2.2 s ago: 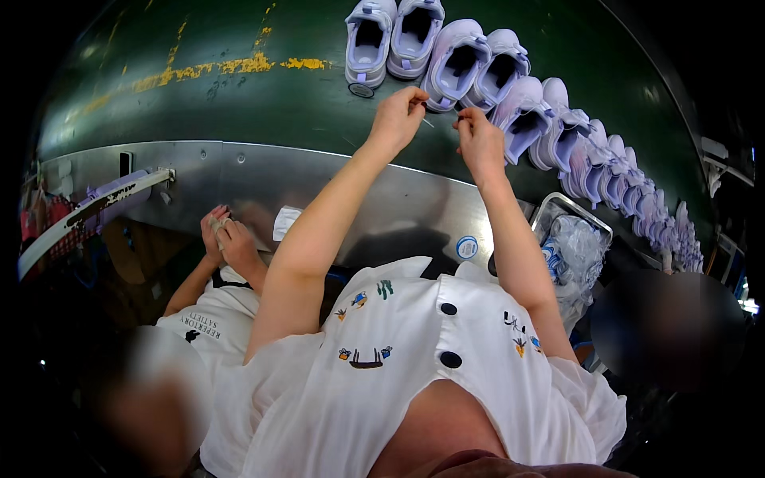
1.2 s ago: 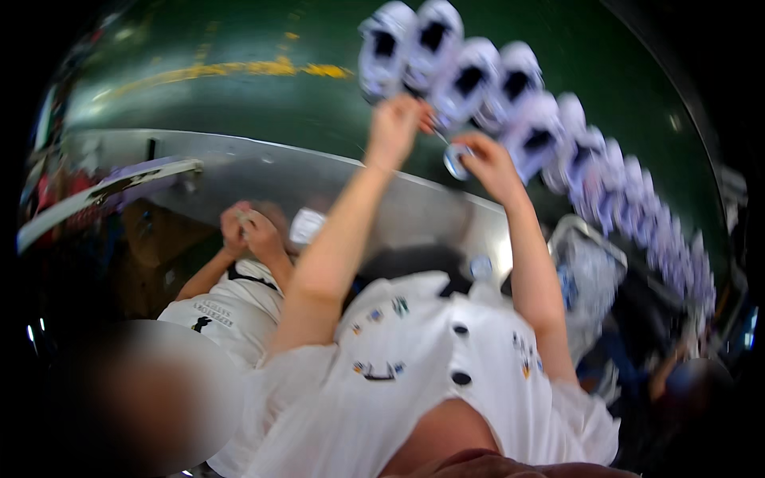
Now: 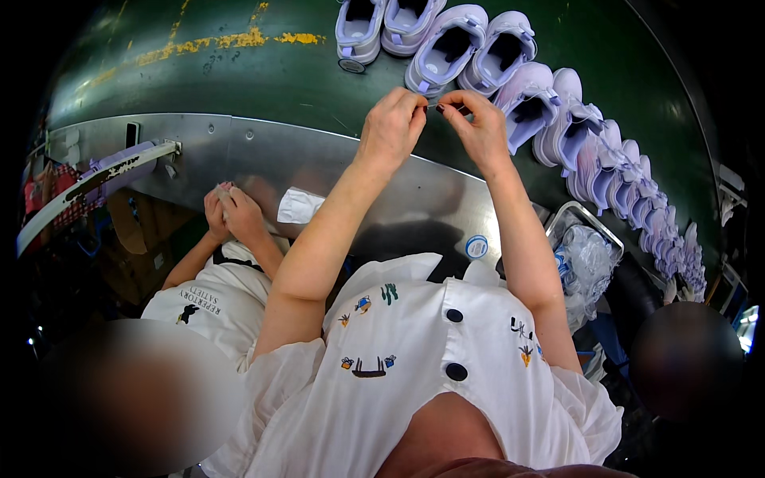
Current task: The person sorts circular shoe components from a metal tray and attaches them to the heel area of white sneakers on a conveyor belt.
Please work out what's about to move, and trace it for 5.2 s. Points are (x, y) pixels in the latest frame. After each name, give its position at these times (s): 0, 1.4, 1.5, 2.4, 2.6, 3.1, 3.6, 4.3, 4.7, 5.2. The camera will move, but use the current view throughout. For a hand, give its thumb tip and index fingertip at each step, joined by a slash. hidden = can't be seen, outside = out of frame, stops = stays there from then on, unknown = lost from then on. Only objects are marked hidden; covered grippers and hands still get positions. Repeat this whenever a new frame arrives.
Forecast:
round blue and white tag: (433, 105) (389, 77) stops
round blue and white tag: hidden (536, 259) (536, 259) (537, 266) (550, 262) (580, 254) (563, 255) (548, 241) (541, 226) (546, 220)
white and lavender sneaker: (526, 105) (518, 108) (523, 113) (499, 98) stops
left hand: (422, 111)/(421, 104) (491, 135)/(487, 117) (497, 141)/(495, 121) (542, 271)/(543, 263) (554, 267)/(552, 263) (578, 263)/(579, 258) (563, 262)/(567, 257) (543, 243)/(546, 237) (529, 228)/(541, 226) (529, 218)/(547, 218)
right hand: (445, 110)/(447, 101) (614, 267)/(615, 262) (614, 258)/(616, 255) (640, 304)/(644, 297) (642, 303)/(643, 296) (598, 287)/(594, 282) (572, 269)/(566, 267) (560, 249)/(554, 241) (561, 234)/(549, 214) (559, 229)/(548, 203)

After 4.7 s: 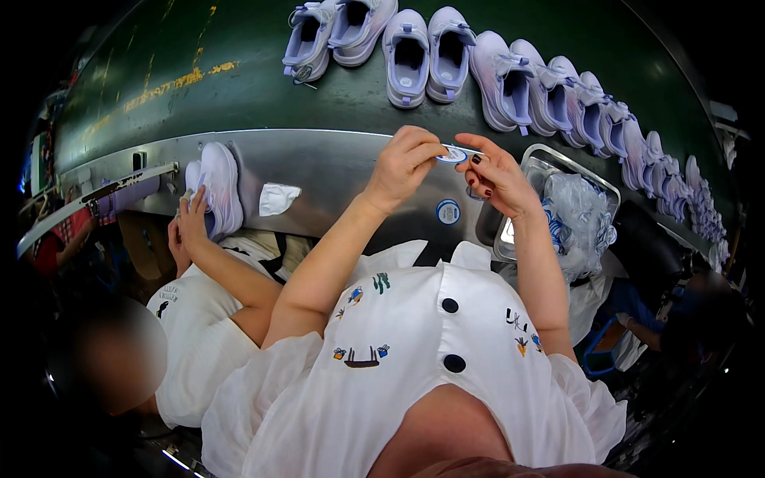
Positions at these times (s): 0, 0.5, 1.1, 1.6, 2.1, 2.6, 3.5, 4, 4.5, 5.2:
round blue and white tag: (451, 154) (450, 145) (453, 158) (419, 136) (404, 130) (394, 101) (403, 100) hidden hidden hidden
white and lavender sneaker: (406, 59) (406, 59) (406, 59) (406, 59) (406, 59) (406, 59) (375, 48) (378, 64) stops
white and lavender sneaker: (500, 81) (500, 81) (500, 81) (500, 81) (500, 81) (500, 81) (500, 81) (493, 65) (534, 78) (530, 81)
left hand: (436, 160)/(443, 151) (430, 148)/(442, 139) (391, 134)/(394, 123) (379, 101)/(381, 98) (343, 84)/(350, 86) (372, 97)/(369, 80) (383, 81)/(386, 57) (492, 97)/(486, 89) (528, 121)/(535, 108) (571, 239)/(577, 234)
right hand: (476, 156)/(461, 142) (467, 149)/(451, 128) (440, 109)/(438, 103) (402, 104)/(403, 98) (409, 120)/(398, 115) (405, 95)/(407, 90) (416, 116)/(422, 97) (603, 257)/(605, 251) (618, 224)/(616, 222) (621, 234)/(621, 230)

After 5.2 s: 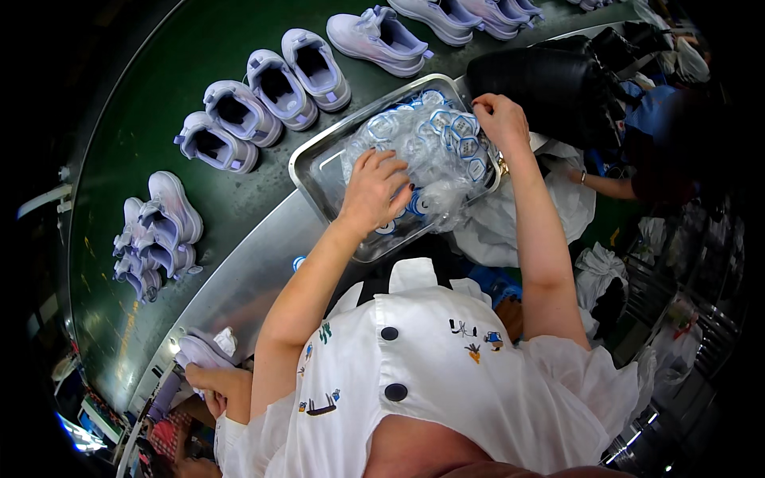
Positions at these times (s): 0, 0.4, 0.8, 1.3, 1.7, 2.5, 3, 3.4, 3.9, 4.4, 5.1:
round blue and white tag: hidden hidden hidden hidden hidden hidden hidden (404, 190) (418, 187) (330, 179) (296, 198)
left hand: (404, 187)/(406, 176) (402, 174)/(403, 166) (446, 149)/(461, 118) (430, 166)/(453, 143) (426, 168)/(446, 145) (427, 169)/(447, 148) (430, 160)/(448, 142) (395, 202)/(392, 193) (411, 188)/(406, 190) (330, 190)/(330, 183) (296, 215)/(292, 208)
right hand: (477, 107)/(477, 102) (467, 105)/(464, 103) (471, 136)/(466, 126) (484, 114)/(484, 109) (499, 118)/(494, 110) (464, 71)/(460, 72) (481, 36)/(470, 34) (513, 97)/(500, 95) (470, 154)/(457, 149) (375, 177)/(375, 175) (309, 187)/(310, 184)

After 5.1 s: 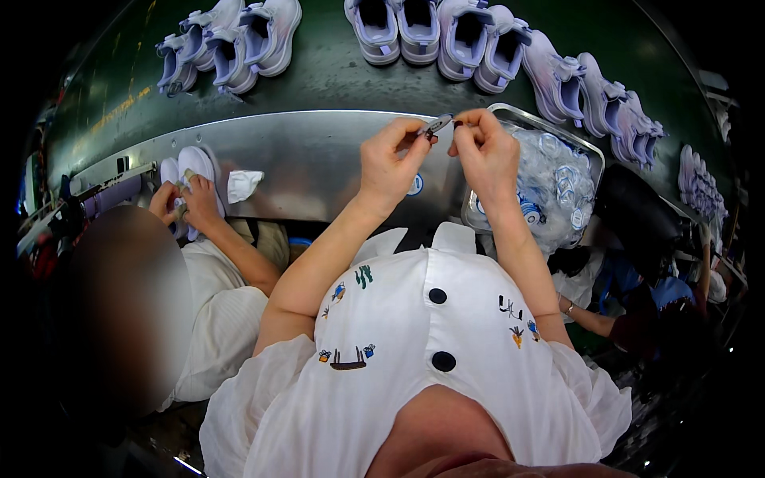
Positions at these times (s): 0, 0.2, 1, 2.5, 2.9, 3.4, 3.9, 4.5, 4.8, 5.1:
round blue and white tag: (438, 124) (429, 122) hidden hidden (360, 89) (354, 72) (348, 55) (353, 58) hidden hidden
left hand: (423, 137)/(426, 128) (411, 129)/(416, 118) (369, 61)/(375, 55) (312, 60)/(313, 67) (291, 53)/(298, 55) (326, 68)/(327, 61) (335, 67)/(336, 59) (340, 71)/(342, 63) (346, 73)/(349, 67) (352, 75)/(355, 70)
right hand: (461, 128)/(460, 126) (446, 116)/(436, 113) (396, 55)/(396, 52) (359, 72)/(359, 63) (358, 86)/(350, 80) (351, 61)/(354, 58) (355, 63)/(357, 60) (364, 66)/(367, 63) (362, 69)/(365, 66) (370, 71)/(370, 67)

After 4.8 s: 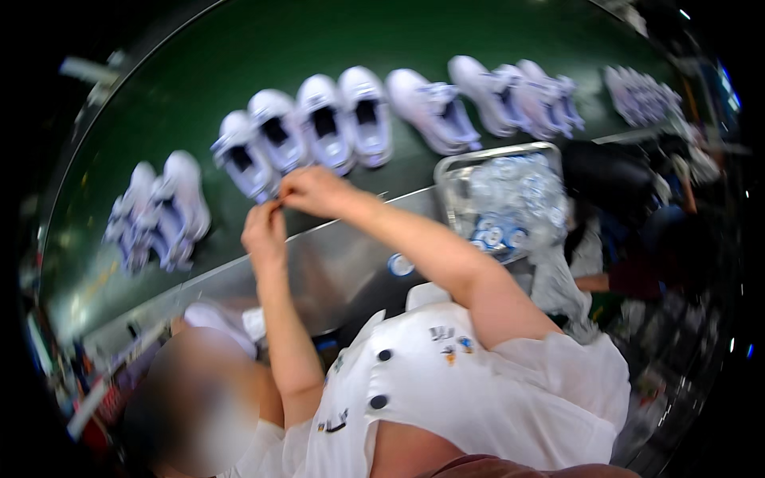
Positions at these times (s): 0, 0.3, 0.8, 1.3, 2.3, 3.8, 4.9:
round blue and white tag: hidden hidden hidden hidden (485, 234) (485, 234) (496, 215)
left hand: (274, 210)/(274, 203) (280, 210)/(280, 204) (281, 209)/(279, 202) (302, 201)/(295, 174) (425, 134)/(417, 116) (521, 191)/(525, 186) (514, 229)/(509, 220)
right hand: (285, 200)/(286, 195) (292, 199)/(291, 194) (293, 200)/(294, 194) (316, 200)/(312, 187) (561, 155)/(559, 154) (586, 166)/(579, 162) (597, 186)/(592, 185)

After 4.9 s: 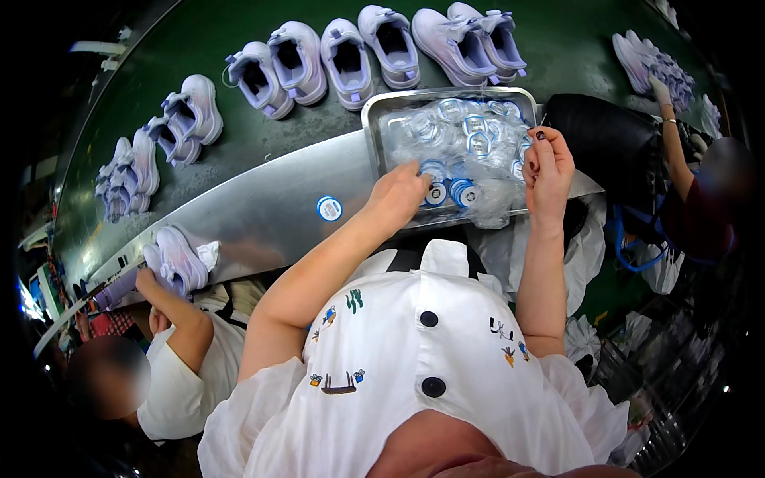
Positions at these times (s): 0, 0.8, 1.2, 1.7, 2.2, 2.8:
round blue and white tag: (430, 177) (344, 144) (309, 153) (335, 148) hidden hidden
left hand: (427, 191)/(423, 180) (318, 154)/(313, 144) (277, 167)/(272, 158) (278, 165)/(280, 153) (276, 120)/(278, 109) (274, 117)/(278, 109)
right hand: (539, 136)/(530, 135) (348, 148)/(352, 153) (293, 154)/(297, 157) (298, 110)/(293, 111) (295, 105)/(299, 103) (294, 103)/(296, 101)

